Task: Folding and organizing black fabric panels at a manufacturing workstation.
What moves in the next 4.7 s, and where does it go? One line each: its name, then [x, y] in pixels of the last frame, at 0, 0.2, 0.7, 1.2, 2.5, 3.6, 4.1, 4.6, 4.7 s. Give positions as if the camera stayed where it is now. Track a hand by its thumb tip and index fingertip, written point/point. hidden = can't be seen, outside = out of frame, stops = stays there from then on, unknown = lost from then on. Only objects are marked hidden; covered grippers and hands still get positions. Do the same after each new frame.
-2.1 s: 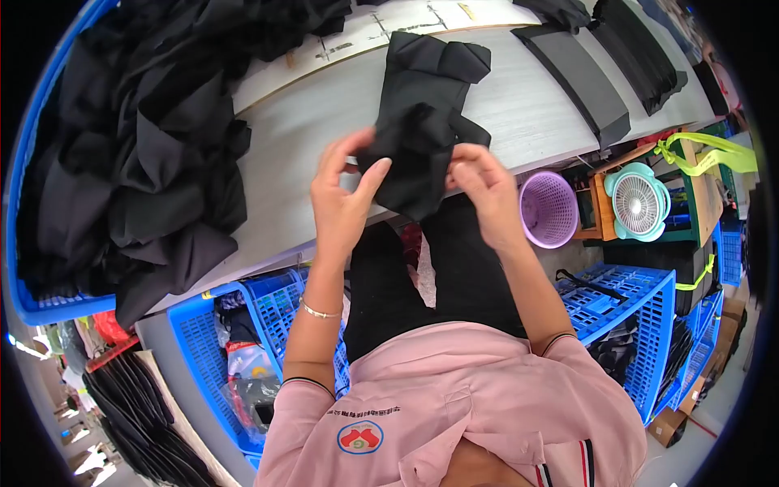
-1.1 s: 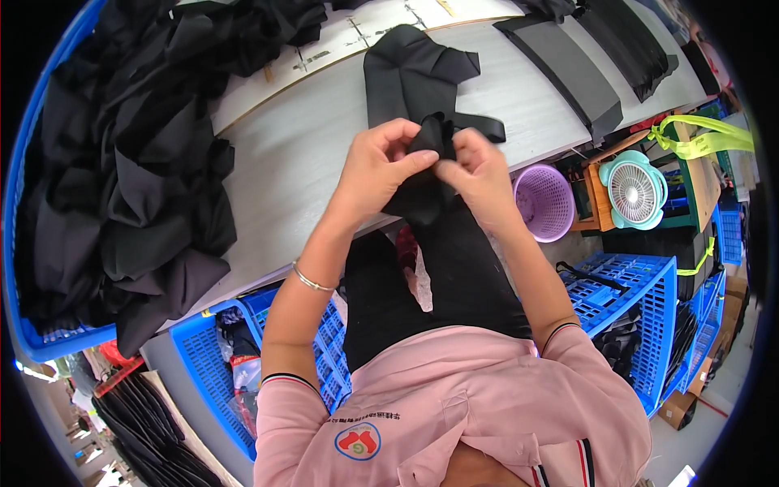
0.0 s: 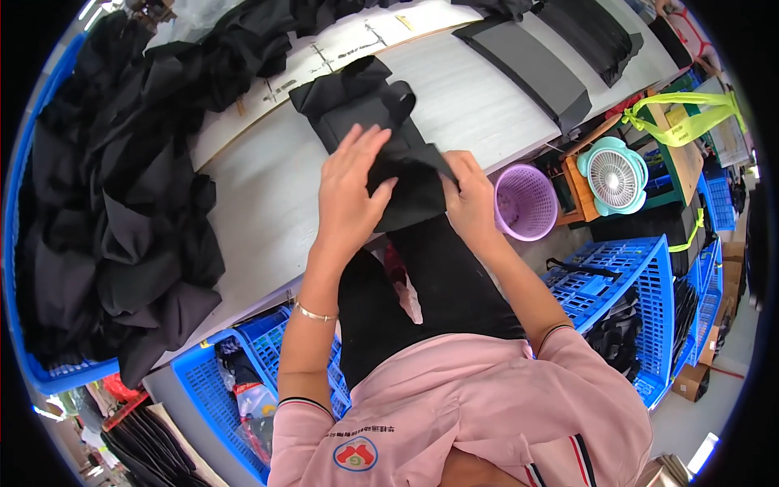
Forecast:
black fabric pouch with loop: [375, 144] [371, 139] [371, 134] [371, 134] [371, 134] [371, 127] [457, 163] [481, 163] [480, 165]
dark gray stiff insert panel: [529, 68] [529, 68] [522, 56] [500, 161] [461, 240] [456, 246] hidden hidden hidden
left hand: [383, 180]/[383, 138] [382, 153]/[380, 137] [405, 187]/[377, 142] [441, 218]/[471, 209] [469, 232]/[472, 215] [353, 170]/[362, 144] [476, 247]/[525, 219] [466, 260]/[447, 201] [466, 256]/[448, 195]
right hand: [446, 173]/[441, 154] [459, 157]/[469, 132] [533, 90]/[537, 77] [508, 216]/[506, 198] [476, 291]/[490, 245] [474, 259]/[476, 225] [449, 223]/[454, 209] [491, 171]/[473, 159] [492, 174]/[471, 161]

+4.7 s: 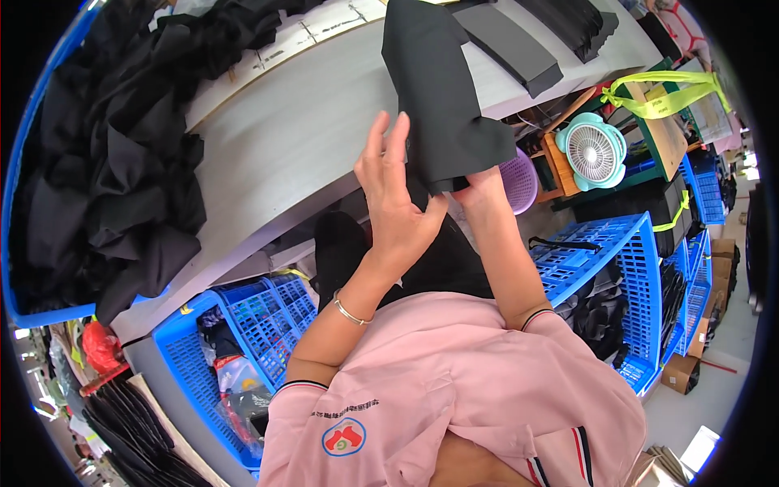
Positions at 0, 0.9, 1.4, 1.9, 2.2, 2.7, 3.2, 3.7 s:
black fabric pouch with loop: [438, 97] [426, 108] [378, 95] [375, 84] [397, 82] [400, 115] [393, 176] [392, 197]
left hand: [431, 190]/[407, 120] [408, 198]/[422, 153] [356, 186]/[356, 167] [392, 189]/[399, 182] [402, 188]/[408, 183] [379, 205]/[392, 191] [374, 196]/[384, 190] [392, 206]/[392, 196]
right hand: [455, 116]/[438, 109] [455, 125]/[438, 119] [407, 144]/[401, 124] [376, 170]/[368, 142] [382, 183]/[377, 164] [391, 201]/[399, 186] [460, 156]/[462, 149] [422, 192]/[428, 186]

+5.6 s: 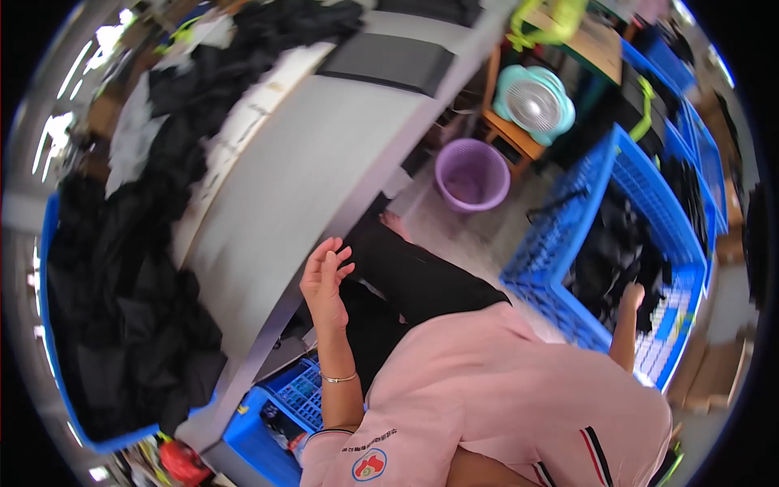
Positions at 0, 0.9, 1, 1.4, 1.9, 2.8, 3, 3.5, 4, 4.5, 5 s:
black fabric pouch with loop: [331, 21] [331, 21] [315, 27] [271, 72] [274, 212] [264, 248] [305, 243] [352, 246] [354, 242] [337, 214] [309, 206]
left hand: [323, 255]/[324, 243] [254, 267]/[250, 259] [257, 266]/[253, 258] [260, 267]/[251, 259] [284, 230]/[266, 222] [330, 242]/[326, 233] [381, 269]/[382, 259] [304, 248]/[293, 244] [314, 244]/[315, 246] [324, 250]/[274, 249] [287, 243]/[297, 237]
right hand: [611, 273]/[612, 274] [343, 16]/[344, 3] [346, 21]/[346, 12] [311, 70]/[304, 73] [324, 196]/[317, 207] [329, 254]/[326, 251] [312, 245]/[301, 226] [311, 237]/[294, 199] [320, 242]/[312, 225] [312, 215]/[303, 203] [287, 208]/[282, 201]

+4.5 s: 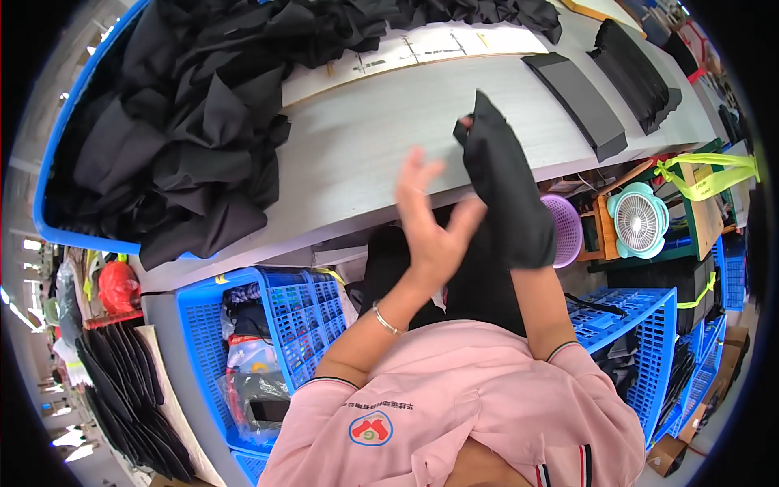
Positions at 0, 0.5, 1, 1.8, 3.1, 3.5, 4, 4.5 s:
black fabric pouch with loop: [505, 183] [471, 156] [406, 178] [476, 280] [427, 236] [417, 232] [414, 163] [414, 136]
left hand: [474, 201]/[438, 165] [427, 170]/[436, 171] [374, 112]/[379, 114] [379, 281]/[383, 287] [461, 237]/[461, 205] [444, 219]/[448, 183] [384, 189]/[398, 173] [354, 159]/[340, 145]
right hand: [475, 166]/[472, 150] [443, 141]/[439, 133] [486, 215]/[494, 193] [394, 255]/[395, 258] [506, 151]/[492, 138] [467, 203]/[468, 172] [492, 140]/[498, 135] [475, 160]/[467, 151]

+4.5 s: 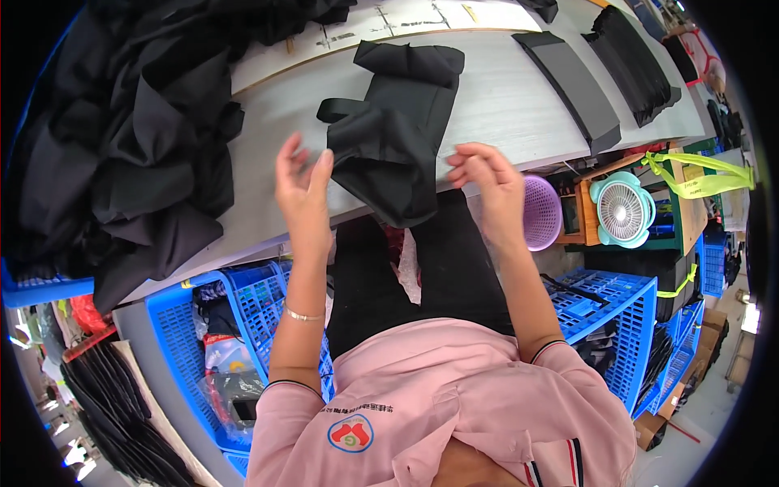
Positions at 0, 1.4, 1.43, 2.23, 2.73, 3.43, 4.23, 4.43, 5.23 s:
black fabric pouch with loop: [396, 128] [413, 103] [415, 103] [424, 99] [427, 98] [420, 97] [432, 105] [432, 105] [433, 97]
dark gray stiff insert panel: [573, 88] [573, 88] [573, 88] [573, 88] [573, 88] [569, 77] [521, 176] [517, 216] [476, 221]
left hand: [324, 157]/[308, 139] [403, 162]/[360, 114] [401, 163]/[360, 115] [408, 104]/[408, 100] [406, 105]/[405, 101] [419, 107]/[407, 96] [501, 208]/[524, 216] [504, 207]/[533, 207] [405, 149]/[401, 133]
right hand: [467, 159]/[457, 146] [446, 135]/[473, 115] [449, 133]/[477, 111] [465, 121]/[474, 98] [476, 119]/[480, 116] [574, 103]/[580, 98] [516, 247]/[522, 235] [522, 258]/[520, 254] [499, 251]/[501, 219]

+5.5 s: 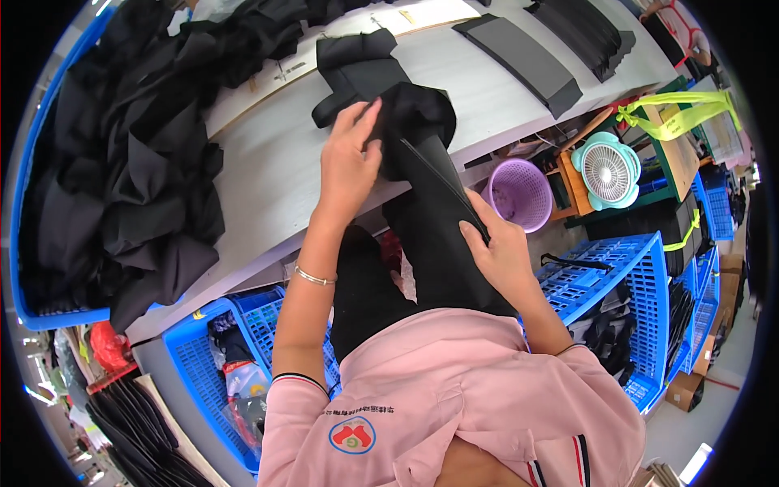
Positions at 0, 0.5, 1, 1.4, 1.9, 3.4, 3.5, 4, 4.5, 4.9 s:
black fabric pouch with loop: [383, 97] [428, 122] [451, 133] [447, 136] [438, 133] [389, 115] [379, 116] [389, 108] [393, 145] [367, 136]
left hand: [371, 144]/[379, 108] [454, 235]/[475, 190] [443, 207]/[426, 160] [435, 218]/[437, 170] [434, 222]/[423, 172] [359, 169]/[342, 153] [364, 165]/[358, 147] [425, 155]/[433, 142] [420, 152]/[424, 129] [366, 100]/[354, 72]
right hand: [465, 226]/[465, 192] [447, 173]/[441, 159] [466, 138]/[451, 131] [470, 143]/[450, 136] [461, 139]/[440, 130] [373, 169]/[390, 166] [373, 173]/[386, 168] [391, 169]/[400, 152] [387, 215]/[403, 208] [434, 229]/[460, 189]

